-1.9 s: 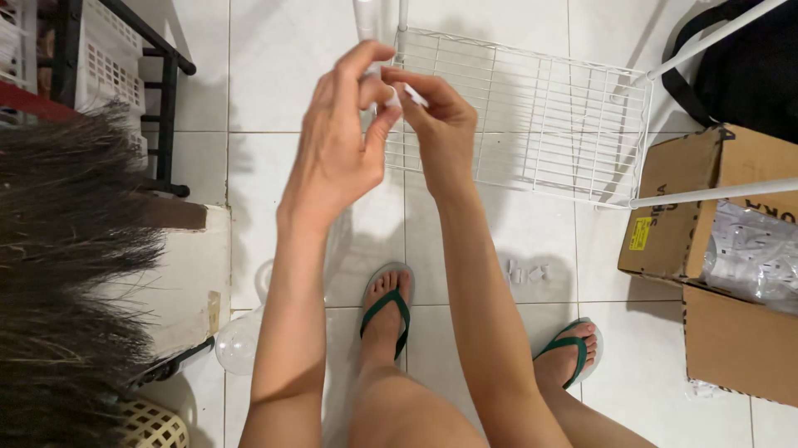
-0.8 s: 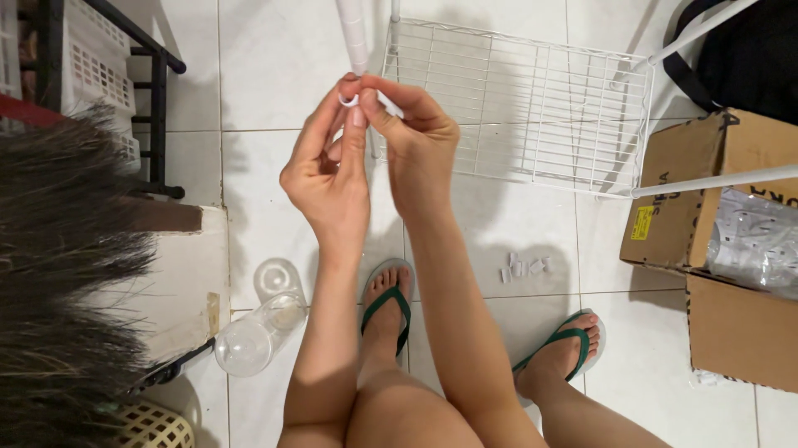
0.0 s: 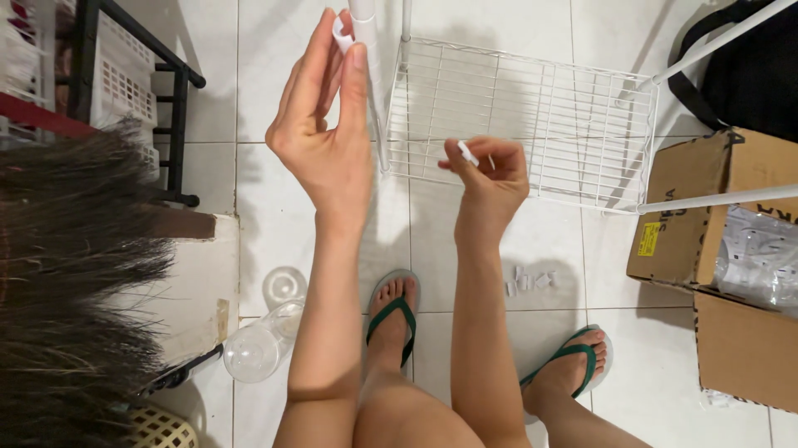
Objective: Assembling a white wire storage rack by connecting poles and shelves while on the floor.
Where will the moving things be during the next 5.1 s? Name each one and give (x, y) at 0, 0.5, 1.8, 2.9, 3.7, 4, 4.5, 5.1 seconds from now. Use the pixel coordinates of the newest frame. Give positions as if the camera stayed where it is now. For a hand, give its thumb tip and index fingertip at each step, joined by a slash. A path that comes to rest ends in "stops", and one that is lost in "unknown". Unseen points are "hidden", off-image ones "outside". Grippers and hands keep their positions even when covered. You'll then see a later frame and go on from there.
white plastic sleeve clip half: (342, 35) (363, 41) (360, 49) (346, 43) (345, 48) (346, 50) (350, 53) (352, 54)
white plastic sleeve clip half: (468, 153) (454, 176) (450, 188) (378, 50) (359, 36) (362, 37) (362, 53) (363, 52)
left hand: (359, 55)/(331, 21) (372, 55)/(345, 22) (349, 48)/(382, 35) (344, 42)/(360, 26) (342, 47)/(347, 13) (345, 52)/(353, 30) (354, 56)/(373, 42) (363, 59)/(373, 68)
right hand: (455, 141)/(475, 149) (444, 166)/(464, 177) (437, 181)/(453, 191) (378, 52)/(391, 43) (368, 20)/(371, 7) (369, 62)/(369, 35) (353, 86)/(365, 65) (360, 108)/(376, 85)

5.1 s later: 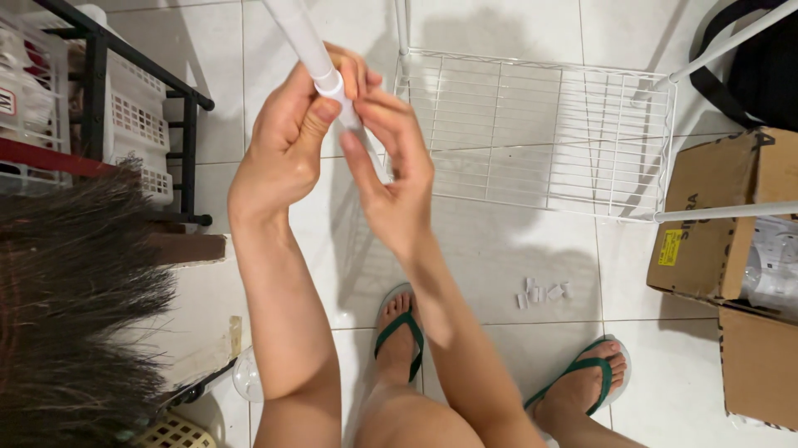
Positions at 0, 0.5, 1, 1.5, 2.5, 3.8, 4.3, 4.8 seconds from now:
white plastic sleeve clip half: (329, 90) (310, 95) (289, 76) (305, 79) (317, 79) (319, 101) (324, 103) (322, 107)
white plastic sleeve clip half: (340, 87) (320, 90) (298, 74) (315, 74) (329, 74) (329, 97) (334, 98) (332, 103)
left hand: (338, 97)/(354, 100) (313, 101)/(342, 94) (305, 83)/(314, 61) (327, 79)/(335, 82) (317, 98)/(294, 51) (342, 101)/(307, 96) (349, 106)/(312, 103) (348, 110)/(305, 107)
right hand: (348, 136)/(362, 113) (407, 173)/(409, 165) (467, 199)/(463, 187) (345, 130)/(328, 84) (346, 91)/(336, 58) (334, 135)/(306, 93) (344, 122)/(304, 98) (338, 125)/(298, 101)

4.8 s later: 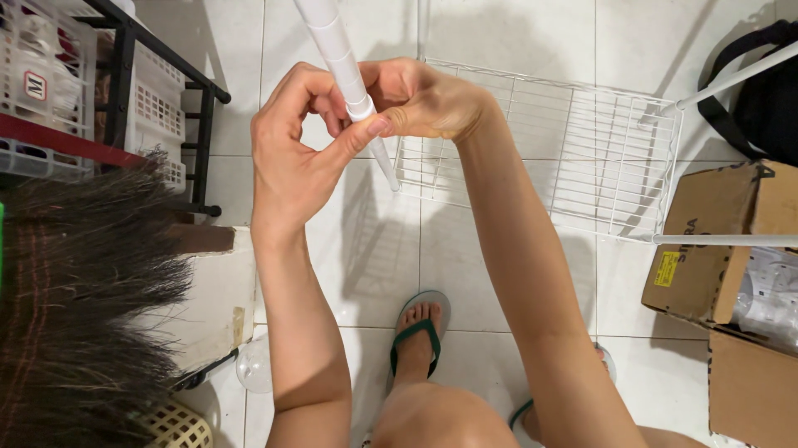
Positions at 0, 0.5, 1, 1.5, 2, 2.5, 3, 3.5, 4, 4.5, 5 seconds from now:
white plastic sleeve clip half: (359, 112) (351, 92) (342, 76) (349, 79) (357, 74) (352, 73) (348, 78) (337, 98) (346, 80) (354, 100) (341, 84)
white plastic sleeve clip half: (369, 108) (370, 77) (359, 62) (361, 75) (370, 70) (365, 69) (360, 74) (349, 94) (358, 74) (363, 96) (353, 82)
left hand: (386, 117)/(343, 111) (373, 95)/(337, 86) (371, 87)/(348, 50) (359, 86)/(371, 61) (379, 79)/(384, 75) (369, 70)/(380, 68) (360, 83)/(370, 89) (337, 107)/(365, 102) (369, 83)/(371, 94) (328, 95)/(375, 72) (351, 83)/(363, 66)
right hand: (374, 131)/(333, 104) (370, 109)/(375, 82) (367, 82)/(357, 65) (372, 112)/(375, 140) (374, 109)/(354, 113) (375, 113)/(350, 96) (371, 119)/(352, 113) (366, 128)/(369, 149) (370, 123)/(363, 140) (370, 127)/(348, 136) (369, 122)/(348, 129)

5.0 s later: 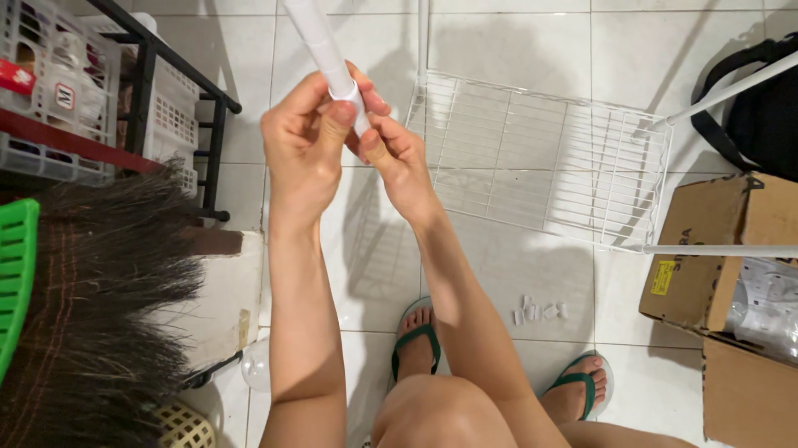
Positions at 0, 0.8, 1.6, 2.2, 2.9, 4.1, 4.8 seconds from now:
white plastic sleeve clip half: hidden hidden hidden hidden hidden (533, 325) (532, 289)
white plastic sleeve clip half: hidden hidden hidden hidden hidden (562, 327) (573, 281)
left hand: (353, 94)/(364, 81) (347, 105)/(366, 106) (353, 99)/(366, 102) (347, 105)/(360, 113) (350, 98)/(356, 109) (561, 248)/(569, 240) (528, 296)/(525, 281)
right hand: (371, 131)/(352, 138) (367, 132)/(356, 141) (370, 130)/(356, 136) (363, 132)/(351, 138) (363, 128)/(349, 137) (595, 229)/(601, 232) (549, 300)/(553, 284)

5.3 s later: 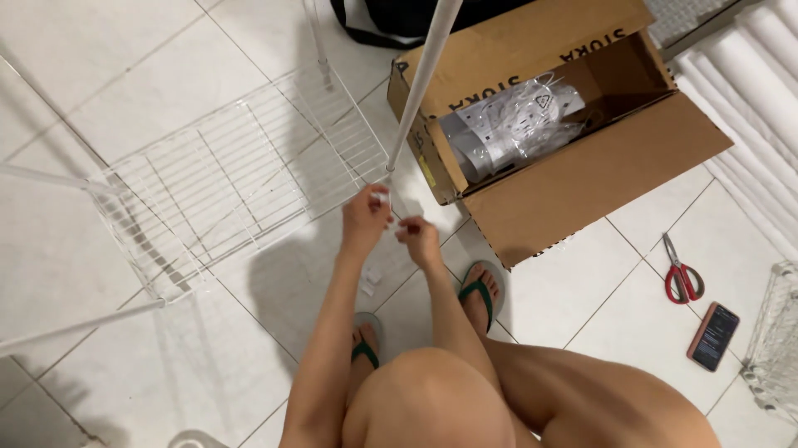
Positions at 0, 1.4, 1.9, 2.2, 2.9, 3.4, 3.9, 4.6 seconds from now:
white plastic sleeve clip half: (380, 197) (396, 32) (400, 25) (408, 27) (408, 36) (402, 36) (417, 39) (414, 30)
white plastic sleeve clip half: (403, 229) (417, 56) (420, 48) (425, 45) (422, 43) (428, 44) (433, 41) (436, 37)
left hand: (387, 204)/(388, 196) (402, 35)/outside (408, 27)/outside (409, 39)/outside (426, 47)/outside (408, 39)/outside (400, 30)/outside (404, 42)/(398, 3)
right hand: (400, 234)/(403, 227) (421, 52)/(463, 23) (437, 47)/(448, 14) (441, 43)/(444, 19) (426, 47)/(428, 30) (441, 40)/(438, 18) (440, 40)/(433, 17) (442, 44)/(443, 14)

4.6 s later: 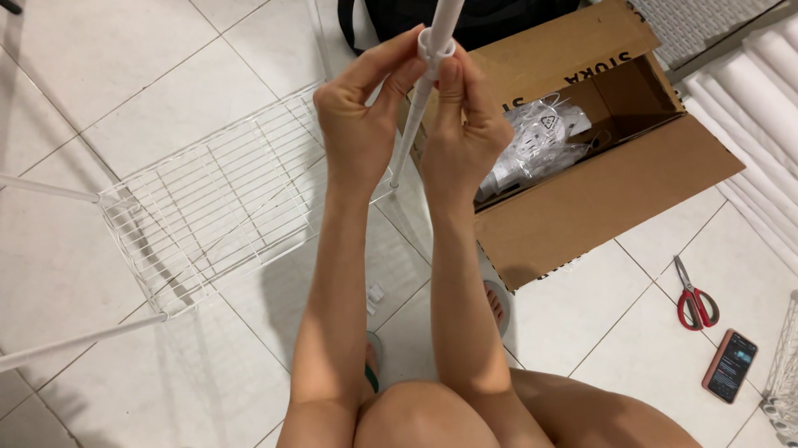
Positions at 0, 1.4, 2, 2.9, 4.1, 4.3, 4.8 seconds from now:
white plastic sleeve clip half: (425, 49) (424, 62) (465, 46) (412, 52) hidden hidden hidden
white plastic sleeve clip half: (444, 53) (433, 62) (471, 48) (422, 53) hidden hidden hidden
white plastic sleeve clip half: hidden hidden hidden hidden hidden (382, 266) (367, 275)
left hand: (417, 62)/(412, 28) (435, 62)/(429, 40) (482, 63)/(462, 36) (415, 59)/(410, 33) unknown
right hand: (451, 64)/(452, 38) (431, 101)/(407, 87) (305, 89)/(324, 93) (432, 87)/(438, 70) (403, 165)/(405, 154) (377, 267)/(379, 255) (371, 274)/(371, 270)

